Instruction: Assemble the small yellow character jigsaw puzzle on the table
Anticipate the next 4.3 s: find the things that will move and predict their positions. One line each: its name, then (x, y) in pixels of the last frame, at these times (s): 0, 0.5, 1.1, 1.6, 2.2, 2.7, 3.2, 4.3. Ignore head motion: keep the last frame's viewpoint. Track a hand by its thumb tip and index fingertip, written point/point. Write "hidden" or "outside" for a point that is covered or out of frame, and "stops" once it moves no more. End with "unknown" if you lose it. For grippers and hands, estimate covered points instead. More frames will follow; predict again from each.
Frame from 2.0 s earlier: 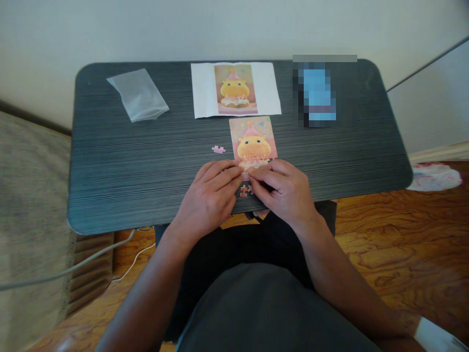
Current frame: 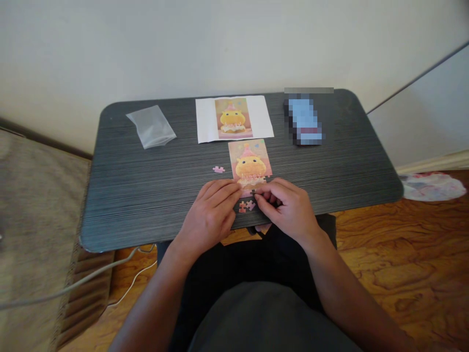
pink puzzle piece: (250, 205) (250, 205) (250, 205) (250, 205) (250, 205) (250, 205) (250, 205) (249, 194)
right hand: (260, 197)/(255, 196) (257, 198)/(253, 197) (250, 195)/(249, 195) (249, 193)/(253, 193) (253, 193)/(248, 196) (257, 196)/(256, 197) (262, 203)/(250, 200) (252, 197)/(254, 196)

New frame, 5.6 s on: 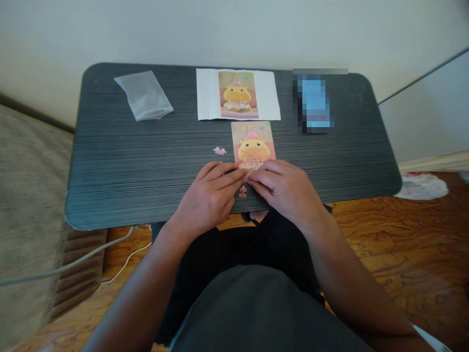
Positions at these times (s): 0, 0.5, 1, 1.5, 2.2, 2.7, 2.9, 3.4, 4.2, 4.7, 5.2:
left hand: (235, 191)/(252, 176) (235, 191)/(250, 177) (234, 191)/(250, 177) (234, 192)/(254, 177) (231, 192)/(253, 175) (228, 191)/(247, 179) (229, 191)/(245, 179) (230, 192)/(247, 180) (225, 187)/(239, 178) (216, 172)/(221, 166) (218, 173)/(224, 168)
right hand: (251, 181)/(250, 183) (251, 182)/(249, 181) (255, 190)/(247, 179) (257, 188)/(248, 181) (280, 193)/(279, 185) (277, 190)/(273, 187) (281, 184)/(277, 185) (274, 188)/(272, 181) (277, 188)/(271, 185) (288, 177)/(290, 165) (283, 174)/(287, 167)

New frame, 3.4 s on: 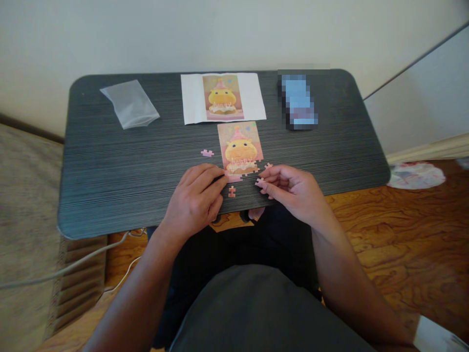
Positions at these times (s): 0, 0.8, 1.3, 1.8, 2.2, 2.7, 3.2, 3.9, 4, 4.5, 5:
salmon-pink puzzle piece: (268, 166) (268, 166) (268, 166) (269, 168) (267, 169) (248, 179) (247, 178) (247, 177) (253, 176) (270, 174) (272, 173)
left hand: (218, 193)/(234, 180) (213, 188)/(226, 179) (203, 174)/(209, 168) (206, 175)/(211, 170) stops
right hand: (260, 187)/(260, 180) (264, 186)/(259, 184) (275, 175)/(277, 162) (270, 172)/(274, 165) (271, 171)/(272, 168) (250, 181)/(254, 179) (249, 181)/(254, 180) (251, 180)/(253, 179) (255, 179)/(259, 178) (268, 179)/(274, 177) (232, 197)/(236, 192)

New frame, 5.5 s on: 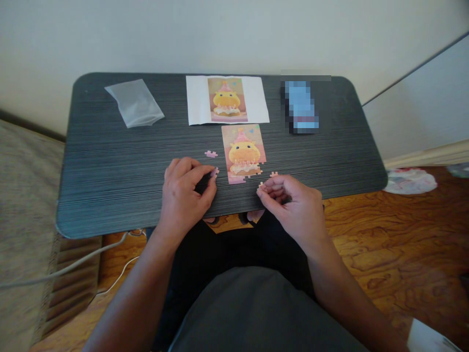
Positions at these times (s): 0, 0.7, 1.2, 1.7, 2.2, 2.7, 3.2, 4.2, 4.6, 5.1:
red-orange puzzle piece: (261, 186) (271, 175) (272, 166) (264, 163) stops
left hand: (214, 176)/(216, 171) (213, 177)/(216, 170) (214, 176)/(217, 171) (214, 176)/(217, 171) (215, 175)/(218, 171) (215, 175)/(217, 171) (219, 182)/(227, 169) (219, 182)/(225, 169) (218, 177)/(221, 170) (212, 174)/(215, 168)
right hand: (260, 194)/(263, 189) (274, 180)/(274, 176) (274, 168)/(276, 166) (267, 162)/(266, 162) (264, 162)/(264, 162) (265, 163)/(263, 162) (275, 168)/(265, 165) (284, 167)/(273, 165) (281, 182)/(280, 168) (282, 177)/(280, 172)

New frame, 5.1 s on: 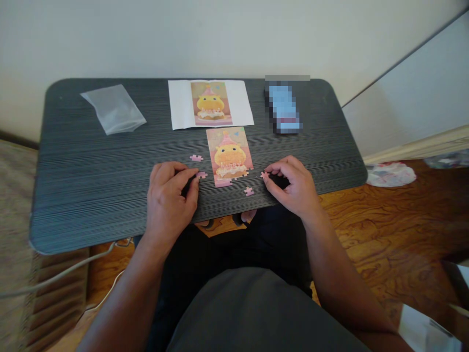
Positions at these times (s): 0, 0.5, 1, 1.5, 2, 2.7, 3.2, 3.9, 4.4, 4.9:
lilac-pink puzzle piece: (248, 191) (248, 191) (249, 190) (250, 190) (251, 190) (251, 190) (251, 190) (253, 187) (253, 173) (251, 171)
right hand: (268, 178)/(266, 173) (253, 200)/(255, 188) (252, 195)/(253, 192) (252, 195)/(255, 190) (264, 189)/(263, 183) (270, 183)/(270, 175) (254, 195)/(258, 187) (257, 190)/(256, 189) (257, 178)/(254, 173) (256, 175)/(249, 170)

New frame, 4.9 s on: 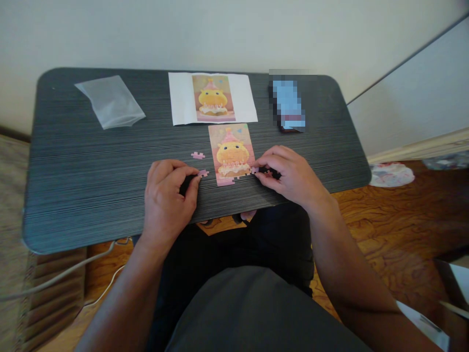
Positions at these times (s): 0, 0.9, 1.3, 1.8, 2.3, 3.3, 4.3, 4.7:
lilac-pink puzzle piece: (254, 170) (248, 178) stops
left hand: (199, 177)/(200, 174) (198, 177)/(199, 175) (199, 177)/(198, 175) (199, 177)/(199, 175) (223, 189)/(242, 171) (231, 192)/(253, 171) (198, 179)/(197, 164) (189, 162)/(195, 149)
right hand: (259, 174)/(253, 168) (249, 183)/(250, 180) (246, 183)/(250, 179) (248, 182)/(249, 180) (248, 183)/(251, 181) (250, 184)/(245, 181) (274, 182)/(270, 171) (275, 182)/(270, 169)

